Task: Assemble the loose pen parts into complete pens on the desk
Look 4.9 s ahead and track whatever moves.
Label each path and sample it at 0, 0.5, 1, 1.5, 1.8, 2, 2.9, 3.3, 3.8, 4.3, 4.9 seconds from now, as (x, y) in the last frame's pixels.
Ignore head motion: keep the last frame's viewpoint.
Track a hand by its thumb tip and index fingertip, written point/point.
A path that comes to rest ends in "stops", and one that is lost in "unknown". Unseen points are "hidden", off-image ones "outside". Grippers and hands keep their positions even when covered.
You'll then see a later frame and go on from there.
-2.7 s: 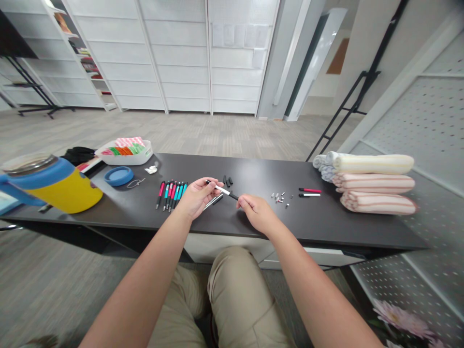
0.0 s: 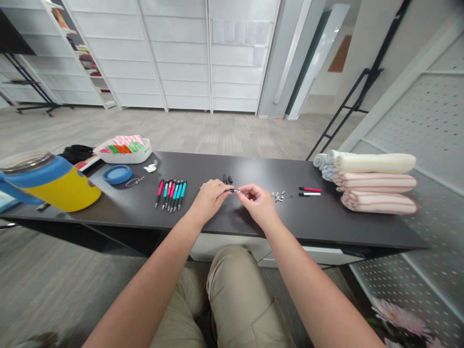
white pen barrel with black clicker: (226, 190) (227, 192) hidden hidden hidden hidden hidden hidden hidden (225, 186) (180, 186)
black rubber pen grip: (231, 190) (231, 192) (233, 193) (233, 192) (233, 193) (233, 193) (233, 192) (233, 193) (233, 192) (228, 186) (194, 192)
silver pen tip: (236, 190) (235, 192) hidden hidden hidden hidden hidden hidden (236, 192) (232, 186) (201, 195)
left hand: (229, 194)/(235, 190) (229, 195)/(235, 191) (231, 196)/(235, 192) (230, 195)/(234, 191) (230, 195)/(234, 191) (230, 196)/(234, 191) (230, 195)/(234, 191) (230, 196)/(234, 191) (229, 195)/(233, 190) (227, 191)/(228, 188) (160, 174)/(170, 189)
right hand: (237, 194)/(237, 193) (237, 194)/(236, 195) (238, 192)/(236, 202) (237, 193)/(236, 200) (237, 193)/(236, 201) (237, 194)/(236, 200) (238, 195)/(237, 201) (237, 194)/(238, 204) (238, 193)/(236, 197) (240, 191)/(238, 193) (236, 194)/(236, 198)

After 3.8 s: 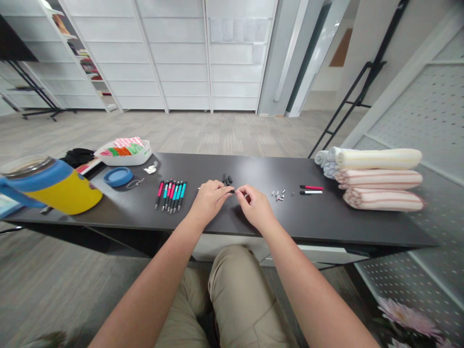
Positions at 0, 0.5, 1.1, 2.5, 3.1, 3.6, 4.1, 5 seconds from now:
white pen barrel with black clicker: hidden (223, 186) (177, 187) (194, 181) (186, 186) (179, 191) stops
black rubber pen grip: (233, 191) (227, 186) (193, 193) (188, 190) (184, 196) (180, 201) stops
silver pen tip: (236, 191) (232, 185) (200, 195) hidden hidden (179, 209) stops
left hand: (229, 195)/(233, 189) (226, 191)/(228, 188) (159, 175)/(170, 190) (196, 183)/(190, 180) (192, 188)/(189, 187) (178, 180)/(179, 184) (170, 189)/(161, 193) (182, 193)/(179, 186)
right hand: (238, 193)/(236, 197) (240, 191)/(238, 193) (236, 193)/(236, 198) (235, 194)/(234, 199) (235, 194)/(234, 200) (234, 194)/(234, 200) (235, 195)/(235, 201) (309, 194)/(306, 191)

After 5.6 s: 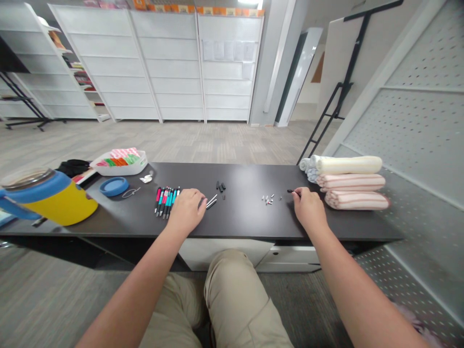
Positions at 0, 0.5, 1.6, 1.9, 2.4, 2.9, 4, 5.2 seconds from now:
white pen barrel with black clicker: (298, 195) (297, 193) (228, 204) (232, 206) (234, 205) hidden (231, 200) (242, 208)
thin white ink refill: (211, 203) (213, 202) (215, 207) (217, 209) (221, 209) (219, 200) (217, 202) (222, 208)
left hand: (205, 200)/(204, 201) (211, 207)/(212, 206) (212, 205)/(214, 207) (212, 204)/(212, 204) (217, 210)/(216, 212) (214, 204)/(217, 202) (215, 205)/(218, 203) (218, 210)/(219, 210)
right hand: (294, 194)/(296, 194) (297, 193)/(299, 189) (224, 207)/(225, 207) (228, 209)/(230, 207) (229, 207)/(229, 205) unknown

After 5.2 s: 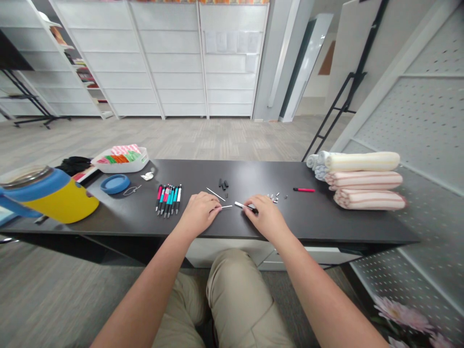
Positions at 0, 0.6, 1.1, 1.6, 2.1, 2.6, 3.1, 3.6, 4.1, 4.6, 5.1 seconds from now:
white pen barrel with black clicker: (245, 207) (245, 207) (245, 207) (245, 207) (245, 207) (245, 207) (243, 205) (236, 195) (236, 197) (239, 203) (239, 200)
small white pen plunger: hidden hidden hidden hidden (265, 194) (255, 199) (245, 200) stops
left hand: (221, 209)/(221, 209) (220, 208)/(221, 209) (220, 208)/(220, 209) (220, 208)/(220, 209) (220, 208)/(220, 209) (221, 208)/(221, 207) (239, 206)/(239, 205) (231, 193)/(232, 191) (239, 200)/(239, 194) (242, 206)/(241, 204) (241, 203)/(241, 200)
right hand: (248, 207)/(247, 209) (273, 200)/(275, 200) (273, 193)/(272, 193) (271, 194)/(270, 194) (266, 196)/(267, 197) (256, 201)/(255, 202) (248, 202)/(247, 205) (247, 203)/(246, 205) (248, 203)/(246, 204) (247, 204)/(242, 204) (249, 205)/(243, 200)

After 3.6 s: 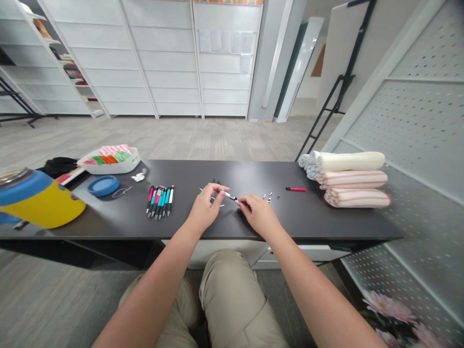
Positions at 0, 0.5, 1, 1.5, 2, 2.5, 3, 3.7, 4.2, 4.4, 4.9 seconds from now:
white pen barrel with black clicker: (228, 195) (229, 197) (232, 204) (232, 201) (201, 187) (193, 187) (218, 198) (219, 199) (219, 199) (219, 200) (216, 195)
thin white ink refill: (221, 205) (221, 205) (221, 205) (221, 205) (221, 205) (202, 215) (234, 190) (226, 198) (225, 199) (222, 200) (218, 191)
left hand: (224, 194)/(224, 192) (231, 201)/(232, 195) (235, 207)/(234, 204) (233, 204)/(233, 201) (206, 183)/(207, 179) (200, 181)/(200, 177) (226, 198)/(226, 195) (227, 199)/(227, 197) (227, 200)/(228, 198) (227, 201)/(229, 198) (221, 194)/(221, 192)
right hand: (240, 204)/(238, 205) (241, 203)/(239, 204) (239, 204)/(235, 205) (242, 206)/(235, 200) (219, 209)/(216, 207) (219, 209)/(219, 212) (238, 190)/(237, 189) (231, 195)/(232, 196) (232, 196)/(231, 198) (232, 196)/(231, 198) (229, 197)/(231, 191)

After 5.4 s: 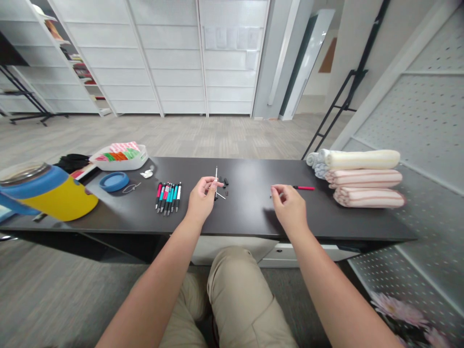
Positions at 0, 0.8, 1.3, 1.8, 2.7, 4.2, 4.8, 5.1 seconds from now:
white pen barrel with black clicker: (215, 186) (209, 185) (210, 187) (212, 187) (217, 187) (224, 196) (205, 185) (207, 186)
thin white ink refill: (216, 174) (204, 170) (207, 172) (210, 173) (219, 175) (234, 190) (204, 171) (206, 171)
small metal pen spring: hidden hidden (227, 196) (229, 195) (231, 199) (238, 188) (204, 166) (206, 166)
left hand: (217, 182)/(217, 181) (207, 178)/(210, 178) (210, 179)/(211, 180) (213, 180)/(213, 181) (219, 185)/(219, 184) (232, 195)/(233, 194) (206, 178)/(206, 178) (208, 179)/(208, 179)
right hand: (273, 191)/(271, 191) (264, 200)/(260, 198) (227, 197)/(227, 191) (230, 196)/(230, 194) (232, 200)/(232, 197) (238, 189)/(240, 183) (235, 190)/(227, 184) (224, 185)/(221, 178)

